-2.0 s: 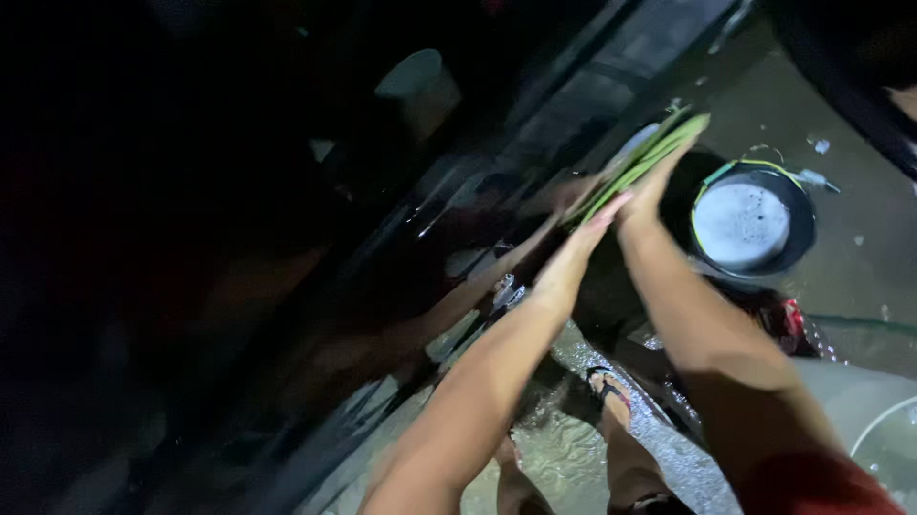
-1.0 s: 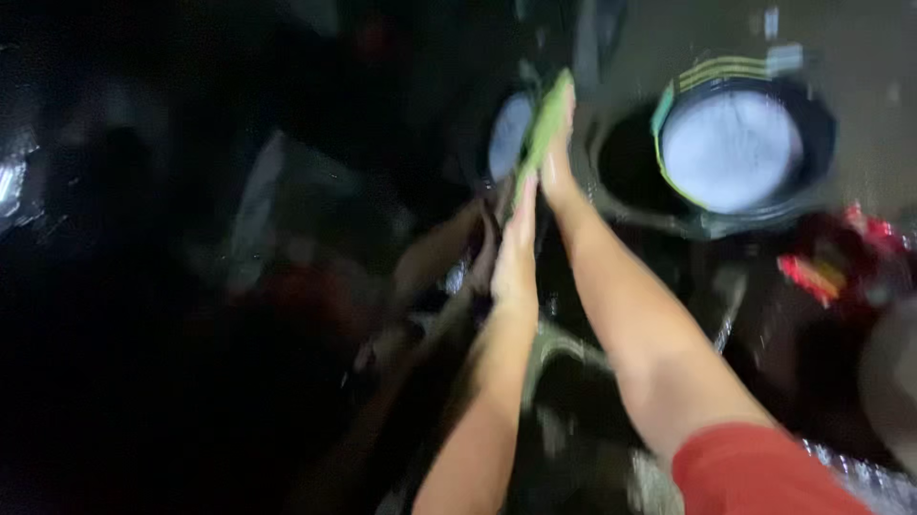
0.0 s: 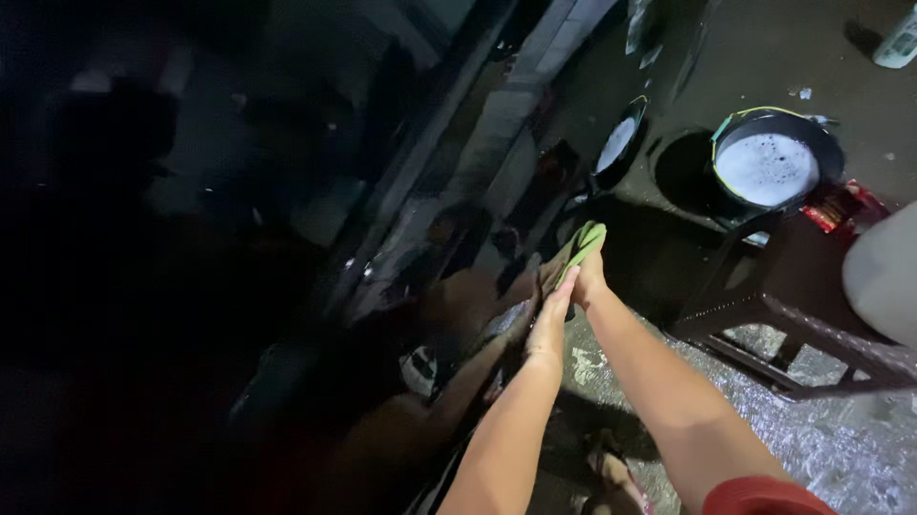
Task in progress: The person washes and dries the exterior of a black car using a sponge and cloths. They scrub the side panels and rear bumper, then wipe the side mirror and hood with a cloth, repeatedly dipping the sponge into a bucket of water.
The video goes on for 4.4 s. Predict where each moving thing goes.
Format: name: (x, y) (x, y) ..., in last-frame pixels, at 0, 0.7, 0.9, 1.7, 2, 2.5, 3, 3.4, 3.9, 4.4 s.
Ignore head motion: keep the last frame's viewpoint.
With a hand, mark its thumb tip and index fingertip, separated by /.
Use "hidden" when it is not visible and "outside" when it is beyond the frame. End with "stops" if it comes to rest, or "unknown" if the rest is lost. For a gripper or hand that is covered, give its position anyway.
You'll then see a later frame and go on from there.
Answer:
green and gray microfiber cloth: (580, 250) (519, 294) (498, 319) (451, 426) (438, 434) (422, 473) (519, 433) (520, 391) (559, 318) (633, 327)
left hand: (545, 318)/(567, 280) (478, 368)/(496, 337) (462, 385)/(477, 353) (427, 500)/(425, 458) (430, 511)/(432, 494) (410, 407)/(443, 413) (544, 466)/(543, 424) (560, 428)/(572, 392) (584, 360)/(574, 327) (629, 340)/(629, 300)
right hand: (604, 232)/(566, 230) (544, 282)/(516, 275) (517, 300)/(500, 289) (468, 401)/(448, 418) (453, 397)/(435, 409) (415, 502)/(418, 495) (527, 410)/(513, 399) (564, 456)/(478, 424) (572, 343)/(580, 329) (643, 344)/(645, 309)

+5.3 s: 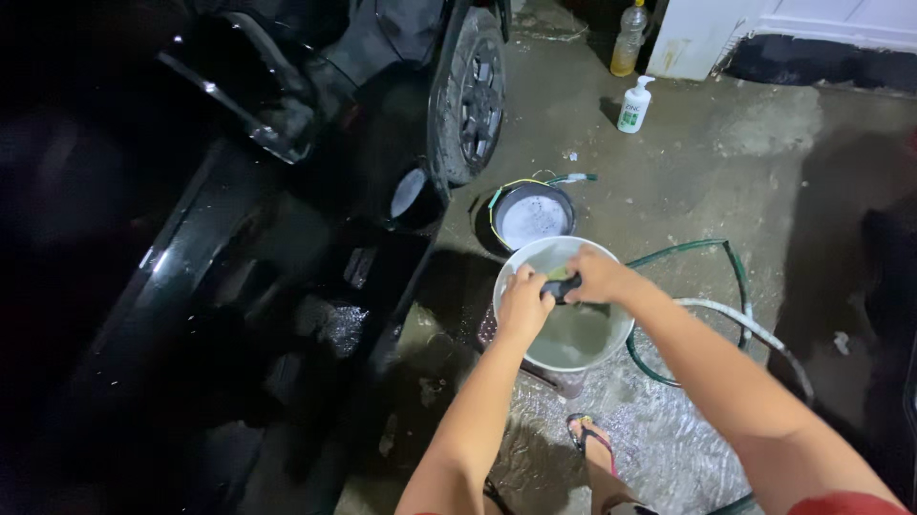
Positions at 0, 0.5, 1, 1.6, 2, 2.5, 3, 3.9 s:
green and gray microfiber cloth: (560, 283) (555, 299) (552, 298) (534, 303) (514, 295) (354, 377) outside outside
left hand: (548, 298)/(545, 281) (551, 320)/(547, 321) (546, 292)/(522, 290) (536, 336)/(536, 331) (488, 302)/(476, 297) (307, 445)/(288, 424) outside outside
right hand: (572, 301)/(569, 276) (571, 329)/(552, 312) (557, 286)/(562, 284) (549, 315)/(543, 308) (521, 288)/(525, 274) (391, 311)/(381, 295) (216, 453)/(215, 444) outside

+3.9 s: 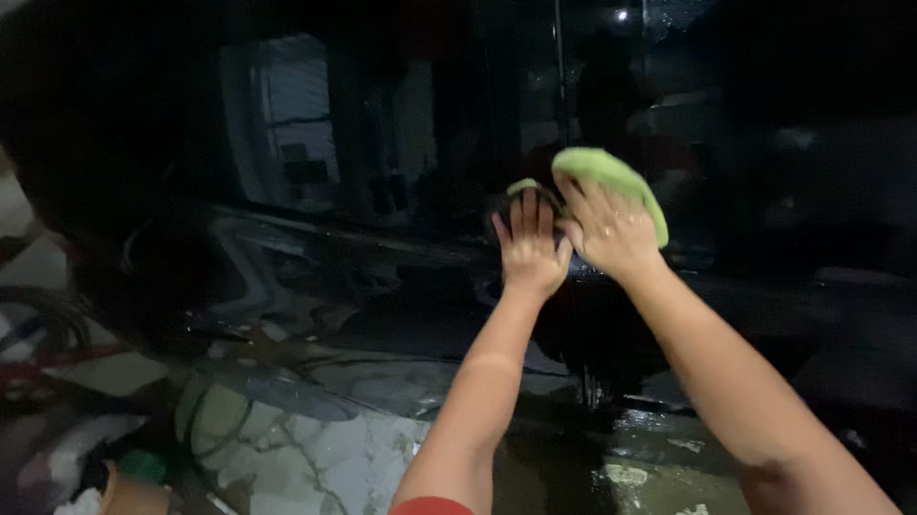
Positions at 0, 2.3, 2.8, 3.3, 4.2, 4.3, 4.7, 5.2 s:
green and gray microfiber cloth: (580, 200) outside outside (214, 13) (122, 39) (110, 45) (86, 64) (117, 134)
left hand: (569, 238)/(544, 198) outside (274, 7)/outside (215, 28)/outside (110, 50)/outside (107, 52)/outside (84, 84)/(3, 40) (141, 175)/(68, 158)
right hand: (560, 223)/(563, 174) outside unknown

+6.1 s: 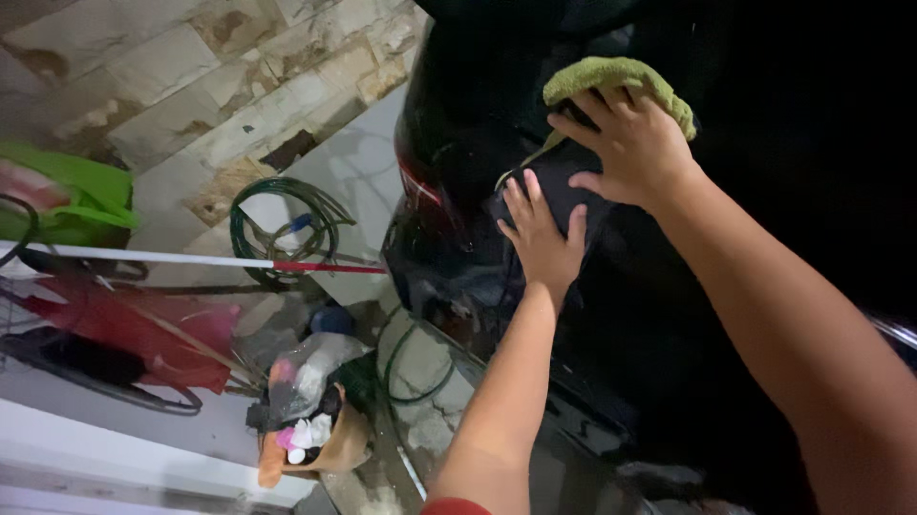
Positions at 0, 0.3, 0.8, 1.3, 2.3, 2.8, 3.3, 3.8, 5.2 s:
green and gray microfiber cloth: (585, 157) (610, 199) (605, 222) (543, 205) (427, 180) (421, 231) (429, 258) (450, 256) (533, 263)
left hand: (583, 206)/(527, 172) (605, 249)/(549, 210) (608, 272)/(550, 234) (544, 247)/(494, 225) (437, 211)/(409, 198) (429, 263)/(406, 258) (446, 284)/(423, 290) (464, 289)/(441, 298) (552, 313)/(493, 309)
right hand: (570, 185)/(556, 115) (592, 232)/(586, 160) (596, 257)/(582, 187) (539, 245)/(522, 162) (426, 198)/(403, 144) (414, 254)/(396, 213) (425, 262)/(398, 246) (449, 267)/(427, 245) (533, 275)/(497, 227)

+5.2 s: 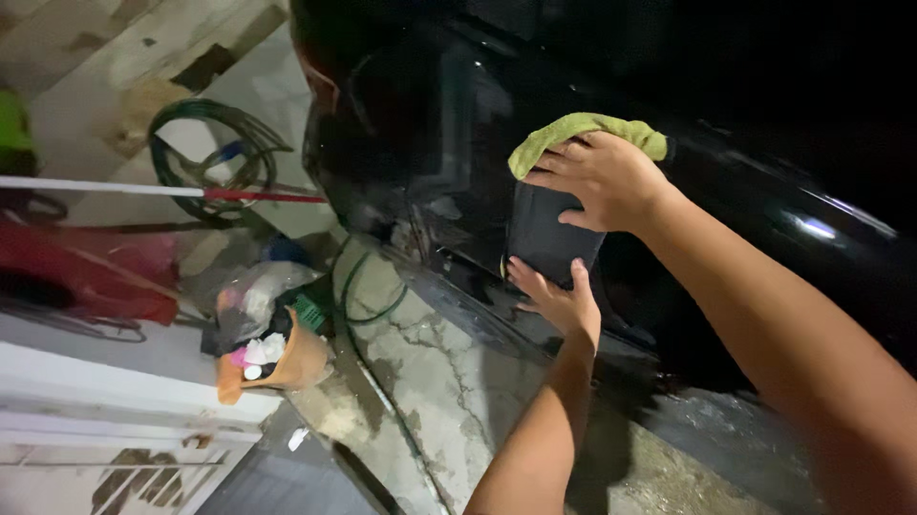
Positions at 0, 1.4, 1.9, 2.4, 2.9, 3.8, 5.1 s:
green and gray microfiber cloth: (562, 207) (784, 290) (896, 363) (915, 452) outside outside outside
left hand: (579, 258)/(512, 256) (783, 356)/(668, 323) (869, 405)/(748, 369) (797, 431)/(871, 439) (875, 402)/outside outside outside
right hand: (567, 222)/(528, 169) (793, 326)/(795, 234) (914, 391)/outside (897, 493)/(873, 459) outside outside outside

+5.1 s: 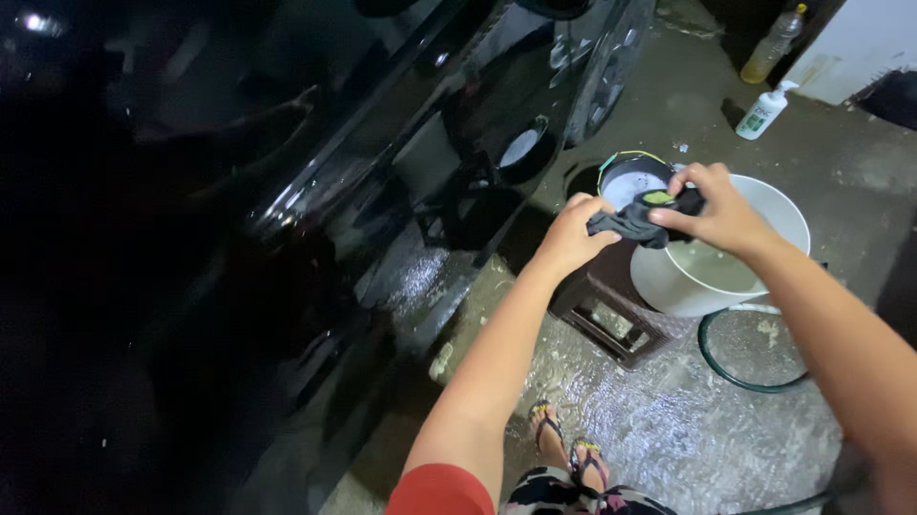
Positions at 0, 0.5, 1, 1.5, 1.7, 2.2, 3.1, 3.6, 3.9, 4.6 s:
green and gray microfiber cloth: (642, 217) (679, 216) (638, 245) (647, 258) (656, 259) (648, 203) (413, 303) (280, 355) (234, 366) (251, 413)
left hand: (619, 237)/(612, 210) (647, 213)/(642, 203) (644, 256)/(638, 247) (652, 265)/(649, 249) (667, 242)/(650, 233) (630, 237)/(617, 216) (387, 352)/(379, 354) (280, 402)/(267, 408) (284, 370)/(253, 423) (287, 406)/(290, 442)
right hand: (658, 222)/(677, 195) (717, 211)/(731, 199) (655, 251)/(646, 244) (654, 258)/(652, 258) (654, 239)/(647, 238) (654, 169)/(641, 176) (398, 255)/(385, 257) (219, 313)/(223, 299) (247, 391)/(178, 388) (281, 403)/(254, 417)

